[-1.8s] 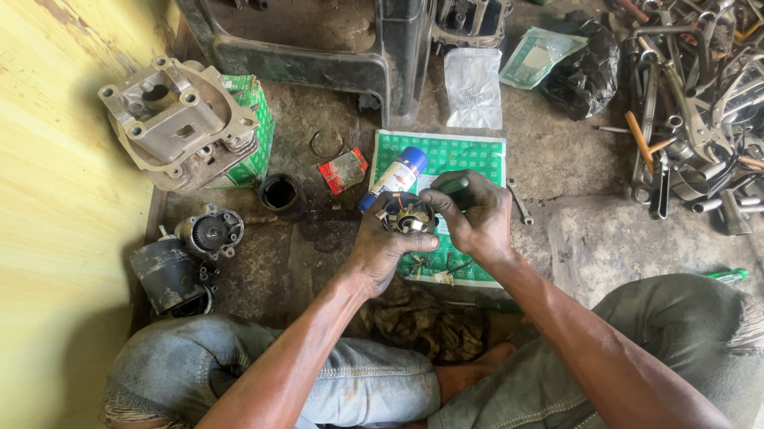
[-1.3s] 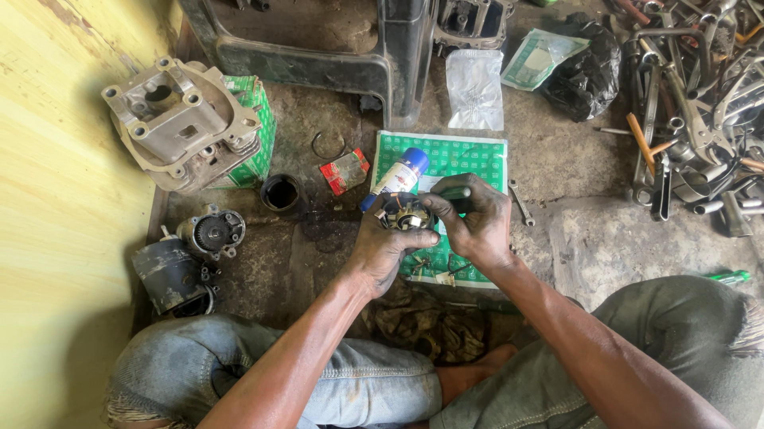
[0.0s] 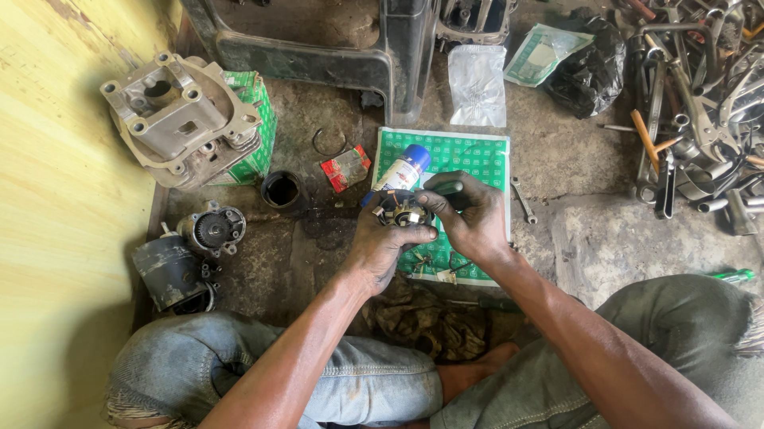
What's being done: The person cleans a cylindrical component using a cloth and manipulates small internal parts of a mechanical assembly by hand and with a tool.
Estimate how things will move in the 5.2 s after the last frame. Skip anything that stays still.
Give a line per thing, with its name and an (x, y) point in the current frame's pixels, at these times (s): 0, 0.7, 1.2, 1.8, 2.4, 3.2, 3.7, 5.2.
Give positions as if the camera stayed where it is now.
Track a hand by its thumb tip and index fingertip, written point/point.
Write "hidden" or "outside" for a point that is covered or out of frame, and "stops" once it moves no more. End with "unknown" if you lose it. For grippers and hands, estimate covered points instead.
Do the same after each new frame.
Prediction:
thin small metal pin tool: hidden hidden (457, 197) (446, 210) hidden hidden (432, 210) hidden
left hand: (431, 235)/(414, 195) (433, 236)/(417, 197) (428, 245)/(405, 194) (431, 236)/(404, 190) (424, 238)/(406, 193) (421, 241)/(406, 196) (423, 242)/(403, 194) (422, 248)/(404, 195)
right hand: (422, 198)/(426, 188) (422, 198)/(426, 186) (459, 169)/(462, 175) (438, 225)/(435, 215) (431, 228)/(421, 221) (421, 225)/(423, 212) (437, 223)/(424, 203) (417, 229)/(405, 214)

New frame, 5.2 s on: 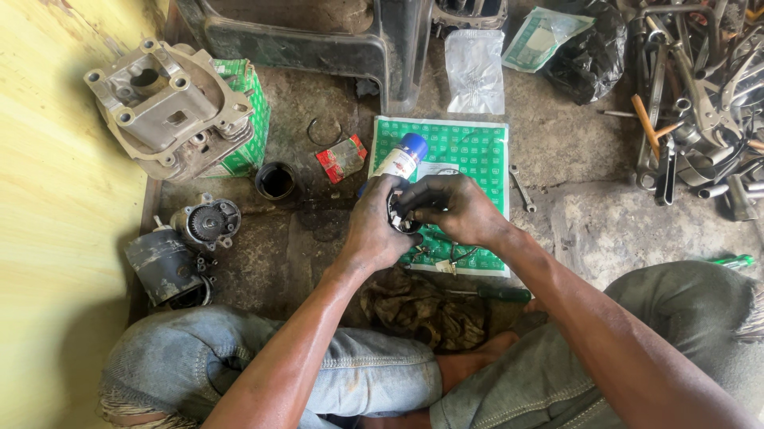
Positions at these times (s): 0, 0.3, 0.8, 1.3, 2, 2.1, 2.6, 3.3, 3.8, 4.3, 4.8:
left hand: (421, 238)/(402, 185) (414, 234)/(396, 176) (404, 229)/(408, 185) (404, 232)/(410, 190) (405, 234)/(407, 195) (400, 235)/(406, 194) (405, 234)/(404, 197) (419, 241)/(402, 202) (404, 241)/(407, 205) (417, 236)/(399, 194) (430, 245)/(408, 204)
right hand: (416, 219)/(404, 204) (416, 212)/(416, 200) (414, 213)/(412, 207) (415, 219)/(412, 211) (418, 226)/(411, 216) (415, 224)/(407, 214) (418, 229)/(415, 217) (419, 228)/(413, 219) (424, 227)/(429, 221) (420, 227)/(415, 219) (418, 226)/(420, 222)

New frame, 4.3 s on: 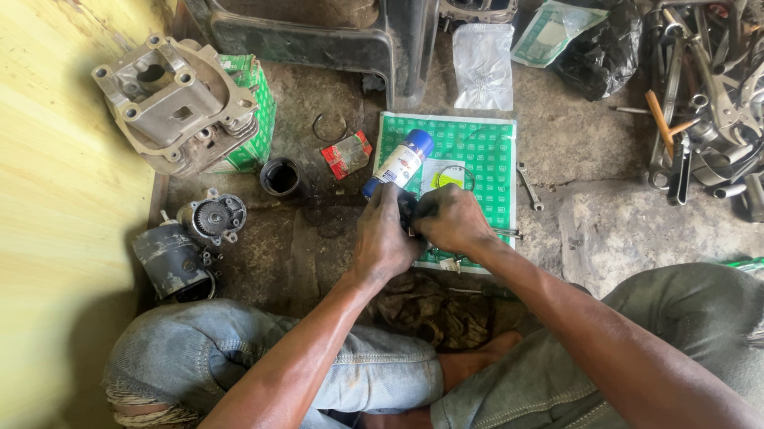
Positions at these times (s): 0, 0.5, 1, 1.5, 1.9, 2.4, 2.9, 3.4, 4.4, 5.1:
left hand: (419, 233)/(402, 191) (432, 243)/(411, 201) (412, 232)/(411, 197) (434, 243)/(408, 188) (418, 236)/(411, 193) (403, 231)/(414, 191) (410, 231)/(413, 189) (423, 240)/(413, 197) (427, 242)/(406, 193) (426, 246)/(410, 185)
right hand: (423, 225)/(417, 217) (420, 223)/(422, 219) (420, 221)/(425, 226) (424, 214)/(422, 208) (419, 221)/(420, 214) (418, 221)/(419, 216) (426, 221)/(415, 207) (421, 226)/(424, 215) (433, 224)/(412, 215) (431, 245)/(412, 208)

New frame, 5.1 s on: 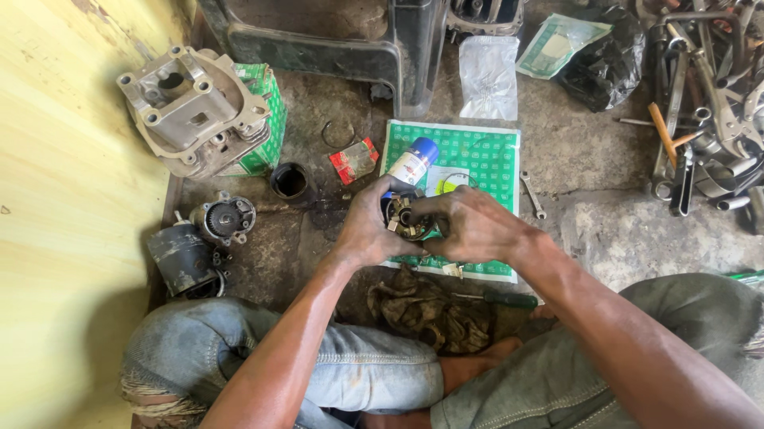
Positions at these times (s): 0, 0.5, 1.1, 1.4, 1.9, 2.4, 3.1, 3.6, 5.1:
round black motor end cap with brush holder: (406, 214) (401, 207) (402, 198) (405, 198) (406, 193) (407, 188) (406, 187) (407, 190) (419, 221)
left hand: (427, 250)/(412, 191) (418, 243)/(409, 192) (424, 233)/(399, 185) (419, 230)/(403, 200) (420, 226)/(402, 202) (424, 219)/(407, 195) (413, 214)/(400, 206) (404, 211)/(388, 176) (415, 243)/(418, 190)
right hand: (431, 249)/(414, 213) (414, 241)/(403, 216) (416, 234)/(407, 207) (414, 233)/(409, 204) (414, 223)/(433, 167) (419, 217)/(431, 166) (426, 212)/(426, 163) (422, 213)/(434, 167) (427, 221)/(425, 204)

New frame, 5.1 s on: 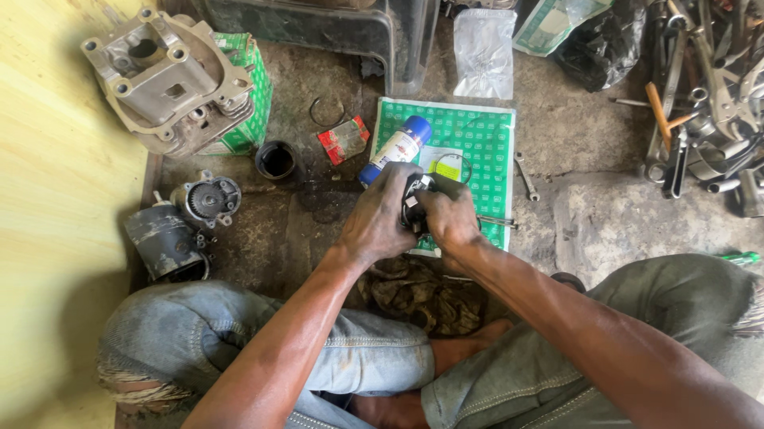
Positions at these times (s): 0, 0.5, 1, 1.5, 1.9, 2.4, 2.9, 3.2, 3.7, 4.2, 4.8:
thin small metal pin tool: hidden hidden (445, 196) (431, 192) hidden hidden hidden hidden hidden hidden hidden
left hand: (412, 225)/(416, 169) (433, 222)/(419, 164) (431, 233)/(418, 162) (410, 235)/(417, 179) (408, 235)/(415, 180) (406, 234)/(413, 182) (397, 231)/(408, 177) (402, 228)/(412, 186) (404, 231)/(415, 188) (406, 228)/(419, 196) (404, 233)/(417, 196)
right hand: (425, 202)/(422, 185) (424, 197)/(416, 202) (447, 179)/(431, 173) (437, 195)/(433, 188) (432, 209)/(425, 196) (429, 213)/(419, 202) (417, 209)/(417, 200) (424, 209)/(410, 200) (425, 214)/(413, 201) stops

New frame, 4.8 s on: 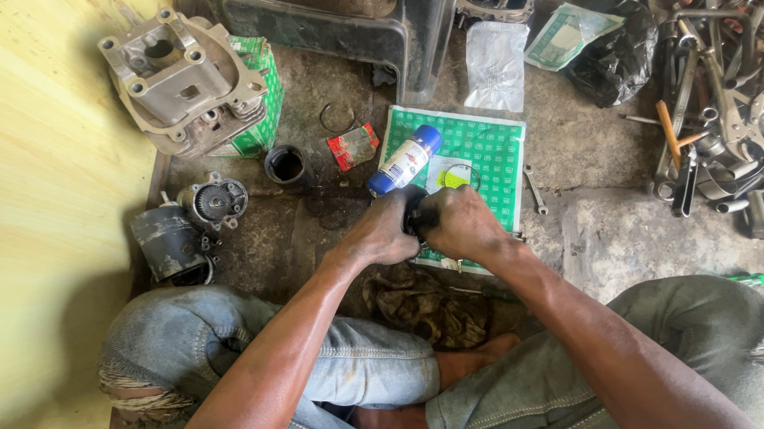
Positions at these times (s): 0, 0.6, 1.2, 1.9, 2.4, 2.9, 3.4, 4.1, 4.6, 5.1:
left hand: (410, 243)/(423, 206) (409, 234)/(425, 200) (393, 244)/(424, 202) (384, 212)/(411, 187) (385, 204)/(423, 187) (388, 204)/(418, 188) (395, 209)/(411, 207) (395, 210)/(419, 195) (409, 218)/(427, 198) (408, 212)/(415, 213)
right hand: (431, 227)/(415, 211) (438, 229)/(416, 214) (414, 247)/(407, 222) (432, 226)/(425, 208) (434, 220)/(431, 206) (440, 216)/(424, 210) (429, 211)/(431, 199) (432, 208)/(431, 203) (430, 215)/(426, 206) (428, 227)/(421, 217)

